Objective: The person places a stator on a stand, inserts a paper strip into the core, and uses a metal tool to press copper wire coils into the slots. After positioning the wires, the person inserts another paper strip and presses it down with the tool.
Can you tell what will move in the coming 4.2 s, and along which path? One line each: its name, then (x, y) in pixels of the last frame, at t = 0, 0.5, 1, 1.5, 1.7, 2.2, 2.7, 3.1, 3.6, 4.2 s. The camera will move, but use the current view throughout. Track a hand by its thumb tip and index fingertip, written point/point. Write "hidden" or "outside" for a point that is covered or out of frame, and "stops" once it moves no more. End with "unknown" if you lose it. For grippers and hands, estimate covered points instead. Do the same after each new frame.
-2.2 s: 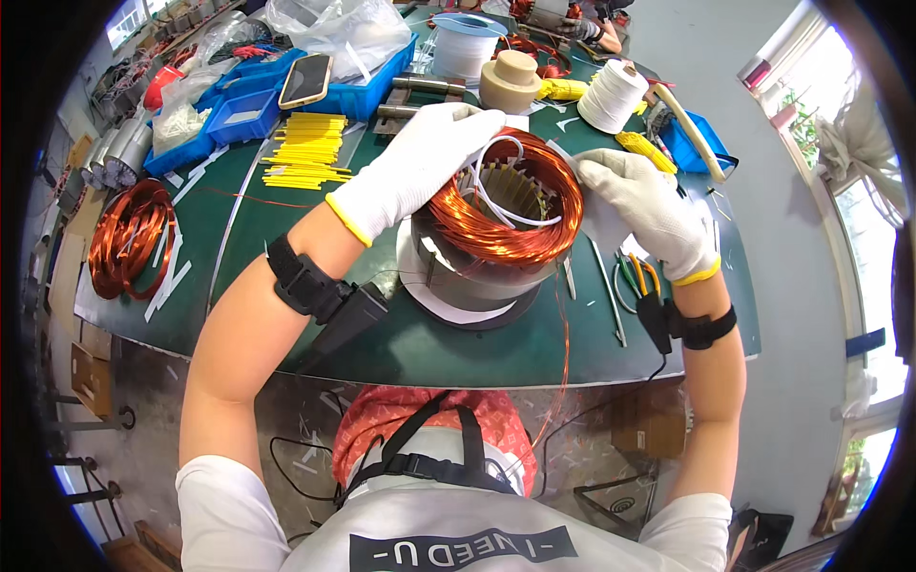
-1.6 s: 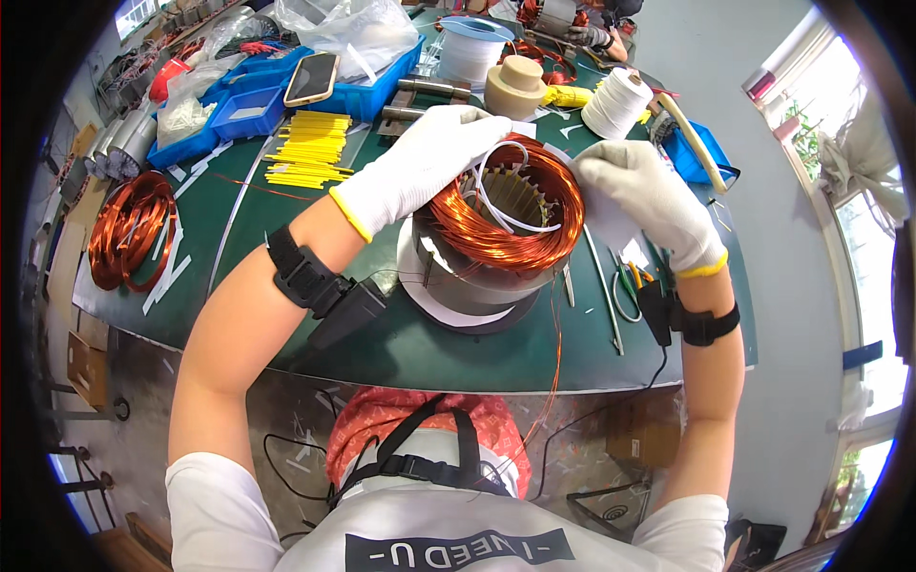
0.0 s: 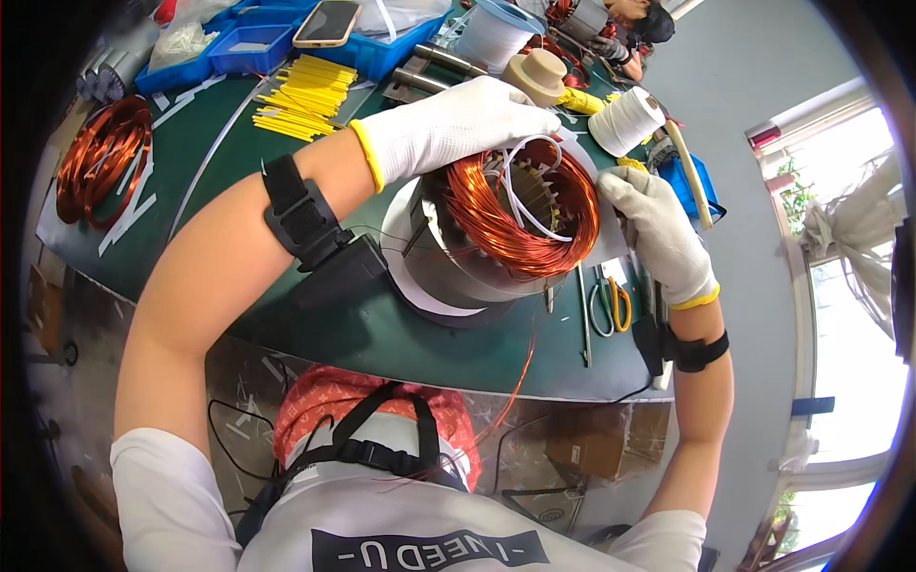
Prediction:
stator with copper windings: (504, 222) (495, 211) (482, 202) (482, 204) (485, 203) (488, 202) (497, 209) (493, 210) (501, 208) (502, 213)
white insulation paper strip: (604, 212) (595, 202) (548, 134) (549, 131) (548, 128) (533, 119) (547, 132) (557, 142) (568, 154) (579, 161)
flat tan pressing tool: (550, 296) (550, 296) (550, 296) (550, 296) (550, 296) (550, 296) (550, 296) (550, 296) (550, 296) (627, 227)
left hand: (556, 127)/(540, 139) (543, 109)/(541, 127) (516, 101)/(514, 116) (530, 116)/(520, 120) (535, 118)/(518, 119) (532, 112)/(514, 117) (554, 127)/(545, 127) (553, 127)/(540, 127) (564, 128)/(554, 131) (576, 140)/(577, 165)
right hand: (607, 178)/(590, 186) (569, 144)/(578, 162) (579, 157)/(568, 171) (572, 153)/(567, 163) (568, 151)/(585, 133) (564, 147)/(574, 145) (581, 145)/(583, 133) (572, 144)/(566, 149) (580, 218)/(586, 221) (608, 256)/(606, 250)

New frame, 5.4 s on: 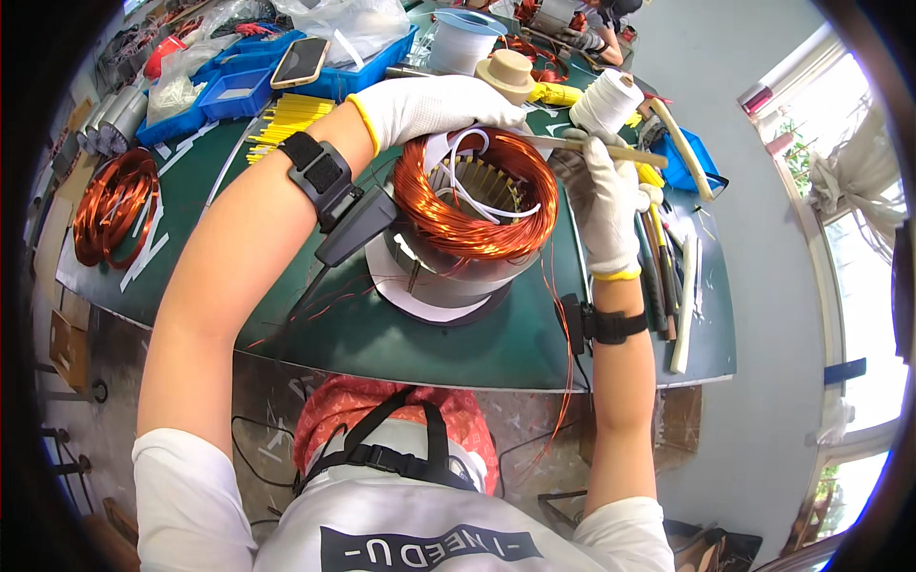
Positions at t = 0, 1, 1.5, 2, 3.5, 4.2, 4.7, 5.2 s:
white insulation paper strip: (437, 147) (435, 147) (451, 155) (439, 161) (530, 146) (520, 126) stops
white insulation paper strip: hidden hidden hidden hidden hidden hidden (591, 212) (645, 221)
flat tan pressing tool: (594, 149) (591, 99) (561, 82) (532, 87) (571, 122) (573, 238) stops
left hand: (511, 118)/(511, 142) (514, 128)/(515, 128) (521, 130)/(519, 118) (505, 124)/(510, 126) (508, 119)/(499, 126) (454, 142)/(479, 127) (429, 155)/(468, 154) (426, 158)/(463, 154)
right hand: (595, 141)/(590, 132) (552, 119)/(551, 112) (525, 126)/(523, 127) (526, 137)/(525, 137) (540, 132)/(538, 138) (616, 230)/(611, 220) (593, 235)/(602, 223) (657, 231)/(645, 223)

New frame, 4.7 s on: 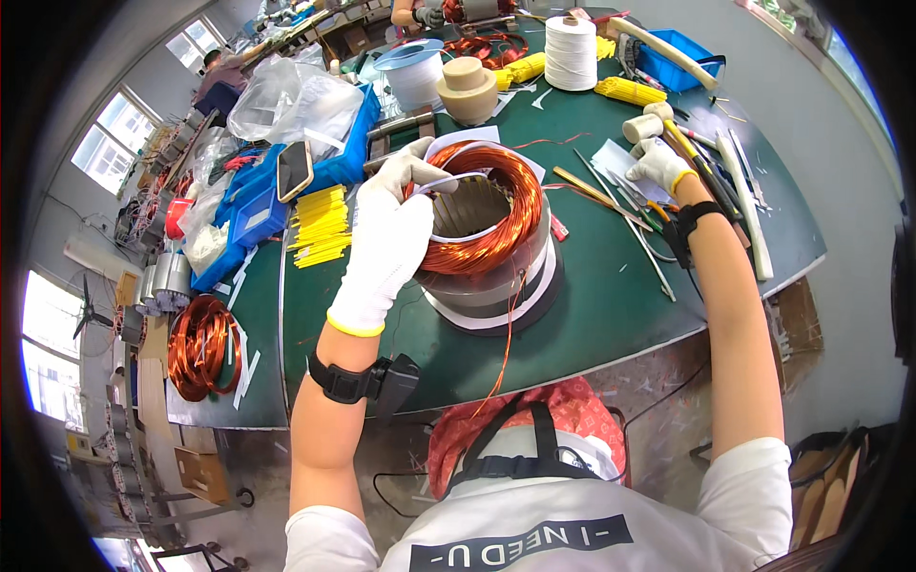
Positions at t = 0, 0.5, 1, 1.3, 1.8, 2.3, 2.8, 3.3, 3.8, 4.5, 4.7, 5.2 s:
stator with copper windings: (479, 222) (478, 222) (474, 215) (464, 218) (455, 218) (479, 221) (498, 224) (495, 224) (497, 223) (487, 229) (475, 227) (477, 232)
white insulation paper strip: (615, 157) (657, 144) (434, 395) (517, 319) (519, 286) (583, 207) (541, 141) (577, 174) (578, 169) (572, 166) (551, 158) (533, 161)
left hand: (419, 201)/(448, 183) (418, 204)/(445, 184) (410, 203)/(437, 179) (400, 198)/(421, 175) (398, 199)/(405, 174) (447, 127)/(459, 125) (455, 137)/(479, 133) (446, 143)/(466, 139) (448, 139)/(469, 134) (461, 140)/(469, 142) (459, 130)/(462, 145) (468, 142)/(461, 148)
right hand: (628, 178)/(632, 162) (673, 147)/(660, 145) (456, 402)/(433, 375) (531, 323)/(518, 295) (535, 268)/(526, 264) (543, 152)/(551, 159) (552, 142)/(549, 144) (533, 133)/(539, 147) (521, 122)/(531, 144) (526, 132)/(543, 149) (489, 135)/(511, 136) (500, 141)/(512, 142)

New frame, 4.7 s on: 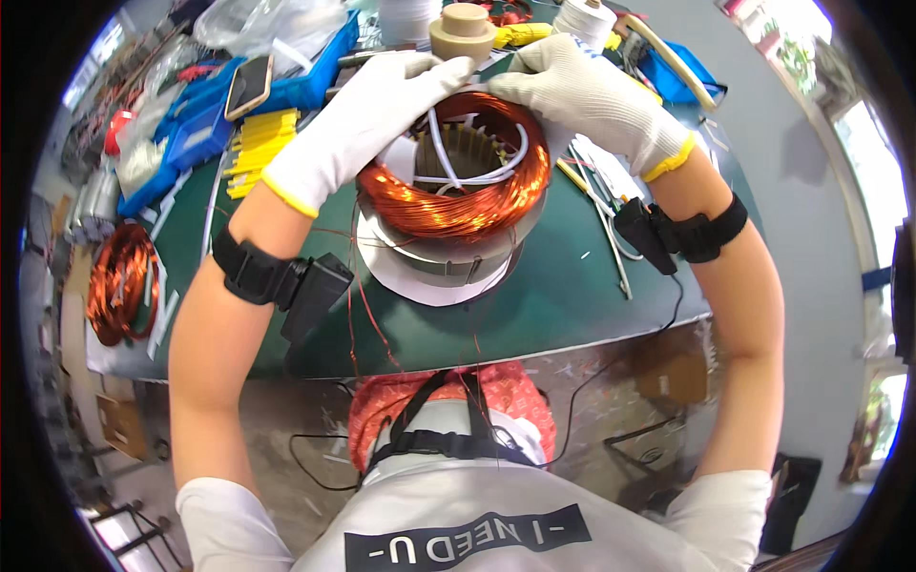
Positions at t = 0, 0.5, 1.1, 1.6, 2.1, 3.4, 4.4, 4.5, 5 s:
white insulation paper strip: (551, 129) (575, 130) (507, 88) (517, 93) (497, 94) hidden (528, 110) (477, 83) (477, 83)
left hand: (471, 70)/(458, 89) (472, 85)/(454, 92) (462, 77)/(448, 84) (486, 76)/(457, 97) (488, 87)/(451, 92) (450, 114)/(499, 81) (474, 85)/(473, 90) (469, 46)/(457, 43) (491, 231)/(487, 184)
right hand: (494, 86)/(512, 95) (513, 95)/(516, 100) (483, 74)/(486, 68) (499, 84)/(507, 90) (500, 75)/(514, 94) (496, 95)/(485, 94) (539, 86)/(522, 94) (602, 99)/(585, 87) (600, 169)/(586, 157)

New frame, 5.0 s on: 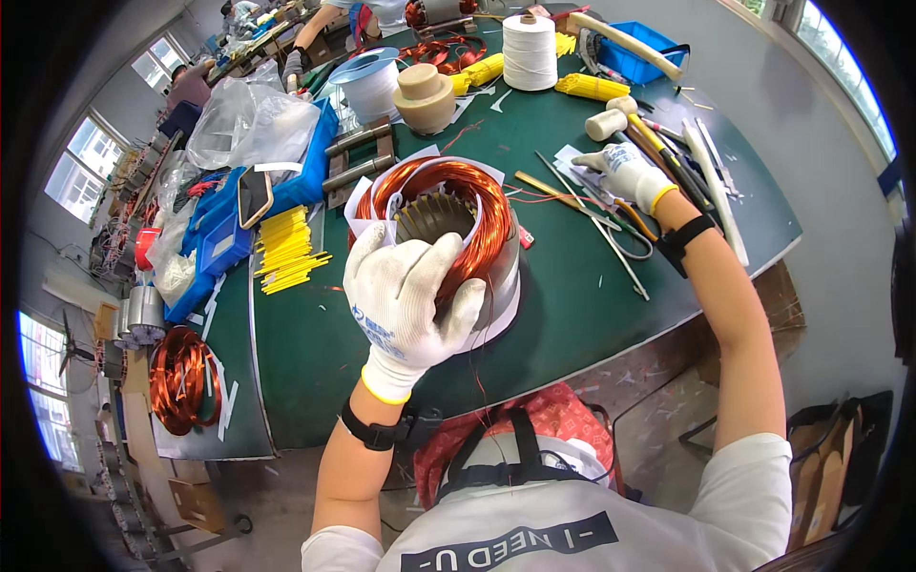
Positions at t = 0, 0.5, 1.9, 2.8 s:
stator with copper windings: (441, 236) (428, 234) (429, 230) (461, 235)
white insulation paper strip: (575, 162) (656, 240) (493, 324) (557, 200)
left hand: (477, 279)/(456, 241) (460, 336)/(439, 326) (349, 192)/(372, 170) (417, 160)/(440, 148)
right hand: (595, 175)/(580, 167) (666, 255)/(653, 226) (503, 249)/(505, 249) (504, 152)/(501, 164)

